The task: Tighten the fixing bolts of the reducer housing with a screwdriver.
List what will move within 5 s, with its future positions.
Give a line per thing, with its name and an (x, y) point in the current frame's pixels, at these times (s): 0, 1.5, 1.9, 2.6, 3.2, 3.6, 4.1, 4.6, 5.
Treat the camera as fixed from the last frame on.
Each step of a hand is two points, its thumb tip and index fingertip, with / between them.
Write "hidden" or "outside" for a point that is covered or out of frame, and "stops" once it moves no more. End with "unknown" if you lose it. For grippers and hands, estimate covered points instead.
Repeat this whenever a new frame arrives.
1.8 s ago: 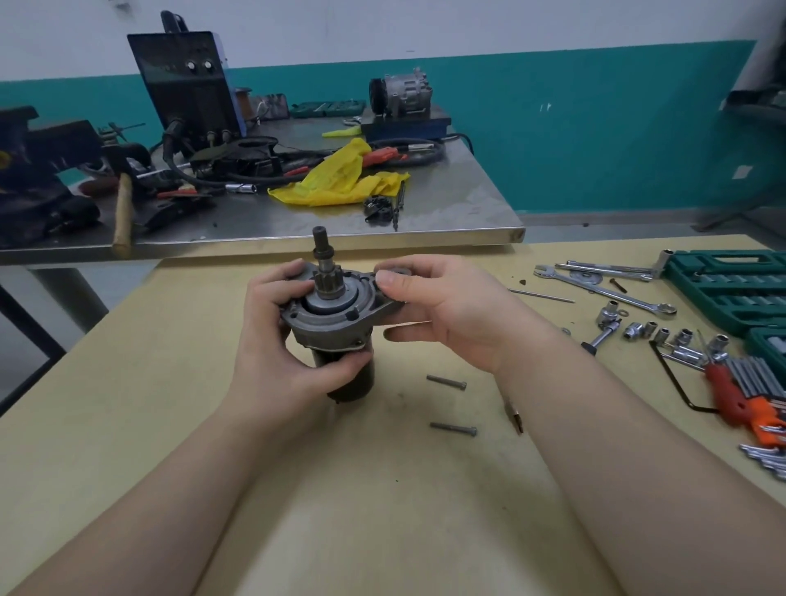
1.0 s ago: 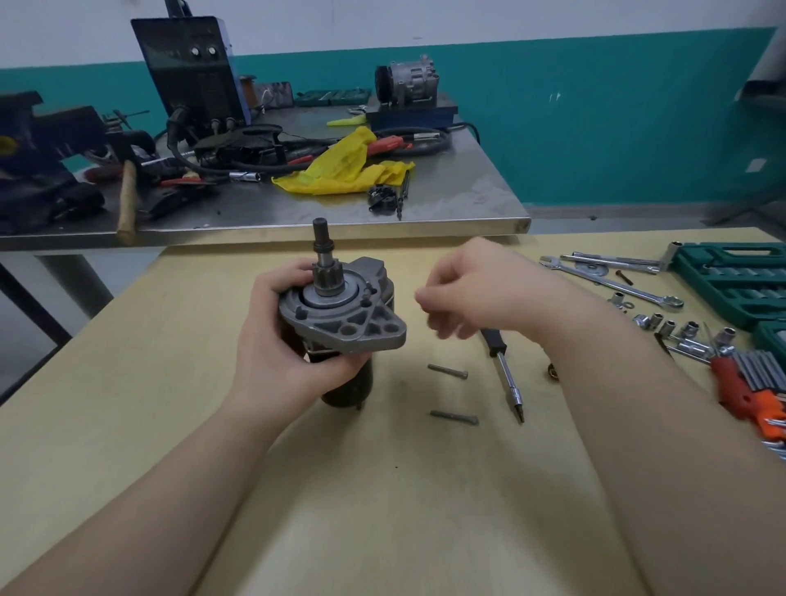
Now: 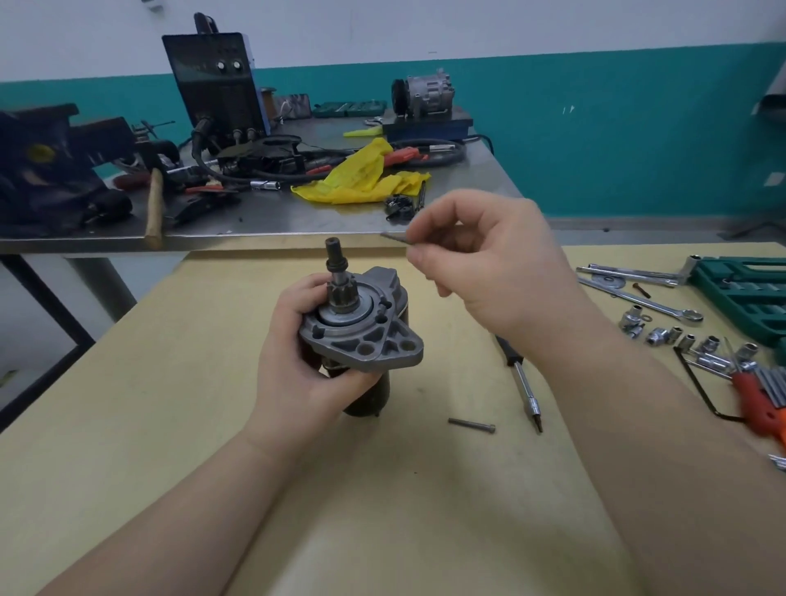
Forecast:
starter motor with gray reducer housing: (357, 335) (348, 350) (347, 352) (350, 353) (384, 327) (389, 328) (385, 329) (391, 325) (389, 335)
long steel bolt: (400, 237) hidden hidden hidden (364, 326) stops
black-handled screwdriver: (518, 367) (518, 367) (518, 367) (518, 367) (518, 367) (518, 367) (512, 359) (494, 149) (379, 167)
left hand: (387, 356)/(336, 286) (375, 359)/(337, 309) (374, 354)/(338, 285) (376, 358)/(336, 288) (417, 341)/(359, 282) (422, 346)/(359, 281) (417, 350)/(359, 286) (418, 350)/(360, 280) (410, 356)/(365, 285)
right hand: (410, 253)/(408, 244) (321, 316)/(293, 296) (319, 326)/(314, 327) (336, 321)/(324, 328) (498, 258)/(479, 257) (559, 329)/(557, 340) (504, 356)/(515, 356) (472, 174)/(470, 151) (370, 205)/(368, 169)

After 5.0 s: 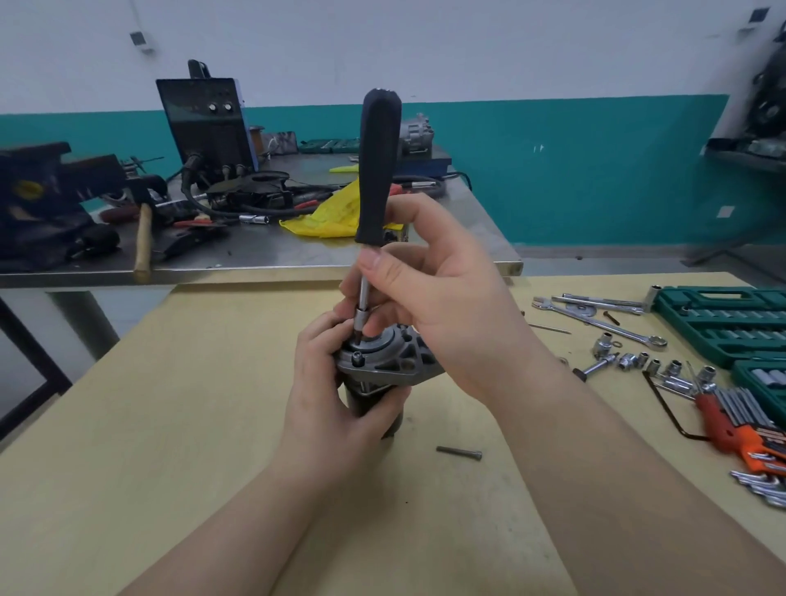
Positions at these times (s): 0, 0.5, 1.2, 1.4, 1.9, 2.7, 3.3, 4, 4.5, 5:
black-handled screwdriver: (372, 221) (360, 234) (357, 243) (355, 243) (329, 243) (342, 245) (352, 241) (349, 241) (359, 240) (364, 239)
left hand: (399, 387)/(356, 319) (394, 387)/(359, 323) (357, 358)/(359, 347) (359, 356)/(360, 350) (361, 354)/(363, 354) (381, 367)/(358, 378) (391, 377)/(380, 345) (393, 374)/(381, 345) (392, 381)/(382, 345) (392, 389)/(382, 343)
right hand: (364, 252)/(361, 220) (352, 261)/(351, 233) (342, 283)/(352, 168) (342, 272)/(346, 168) (316, 233)/(316, 228) (320, 218)/(311, 121) (330, 199)/(330, 119) (345, 180)/(328, 113) (354, 173)/(343, 112) (354, 172)/(354, 112)

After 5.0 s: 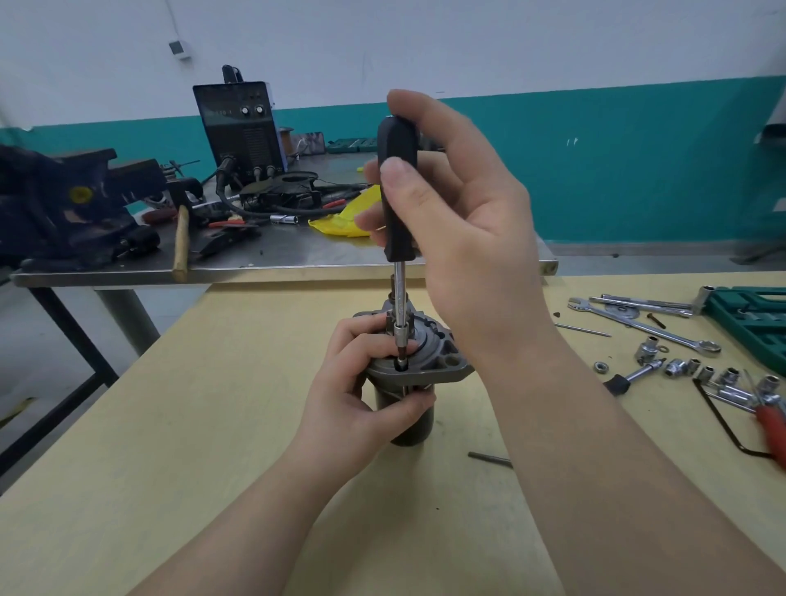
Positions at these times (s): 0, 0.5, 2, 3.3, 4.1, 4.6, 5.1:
black-handled screwdriver: (399, 240) (386, 240) (394, 234) (404, 237) (398, 239) (382, 245) (387, 243)
left hand: (424, 393)/(415, 346) (425, 396)/(416, 341) (412, 399)/(413, 347) (411, 395)/(413, 338) (414, 395)/(415, 340) (414, 396)/(414, 339) (415, 375)/(413, 342)
right hand: (390, 171)/(391, 109) (390, 169)/(373, 113) (366, 184)/(379, 117) (382, 187)/(390, 112) (399, 168)/(385, 107) (387, 168)/(361, 119) (396, 166)/(367, 116)

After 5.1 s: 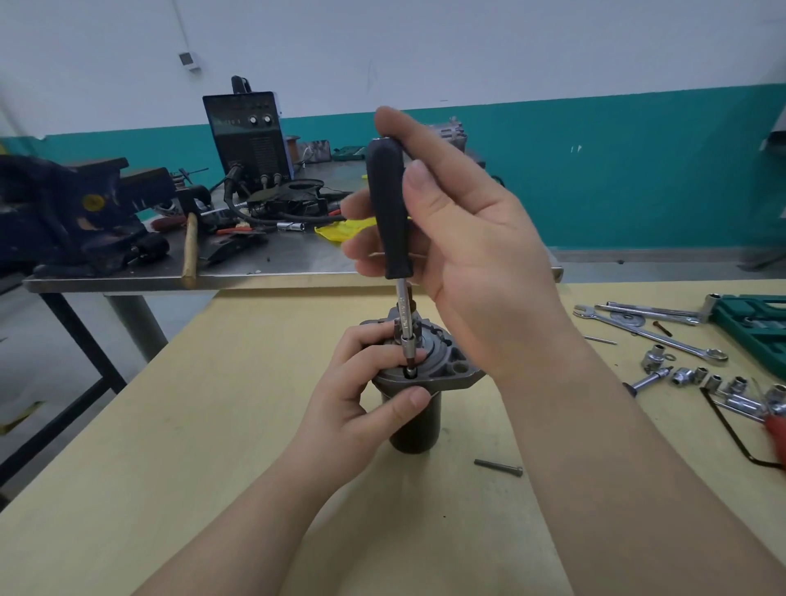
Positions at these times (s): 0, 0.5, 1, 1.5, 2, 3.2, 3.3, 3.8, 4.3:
black-handled screwdriver: (397, 253) (403, 252) (410, 253) (403, 252) (411, 253) (420, 255) (415, 255) (415, 257) (394, 262)
right hand: (406, 179)/(378, 132) (390, 194)/(386, 128) (383, 187)/(394, 137) (382, 200)/(399, 139) (385, 188)/(410, 139) (381, 205)/(389, 115) (387, 185)/(388, 108) (381, 185)/(401, 122) (378, 206)/(375, 139)

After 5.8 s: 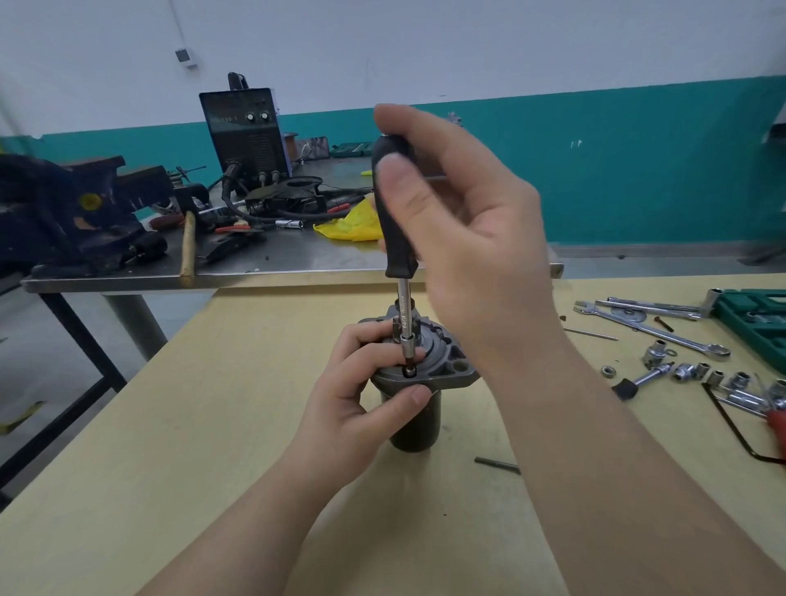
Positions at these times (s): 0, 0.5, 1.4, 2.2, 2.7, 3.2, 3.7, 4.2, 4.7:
right hand: (395, 170)/(385, 127) (384, 178)/(380, 129) (381, 182)/(396, 138) (417, 167)/(387, 126) (383, 179)/(384, 131) (393, 173)/(394, 129) (393, 172)/(406, 134) (386, 176)/(388, 134) (372, 174)/(380, 130)

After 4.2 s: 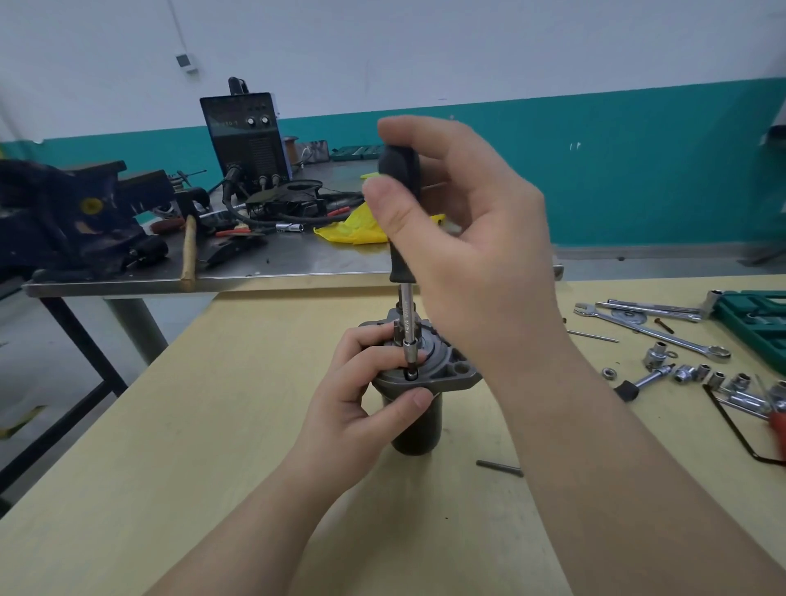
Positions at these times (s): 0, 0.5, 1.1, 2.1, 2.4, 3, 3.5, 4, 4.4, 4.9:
right hand: (387, 180)/(389, 139) (373, 179)/(381, 136) (404, 176)/(383, 139) (386, 178)/(376, 141) (386, 186)/(394, 133) (378, 184)/(400, 151) (377, 185)/(387, 147) (382, 185)/(387, 148) (383, 189)/(405, 146) (376, 198)/(396, 144)

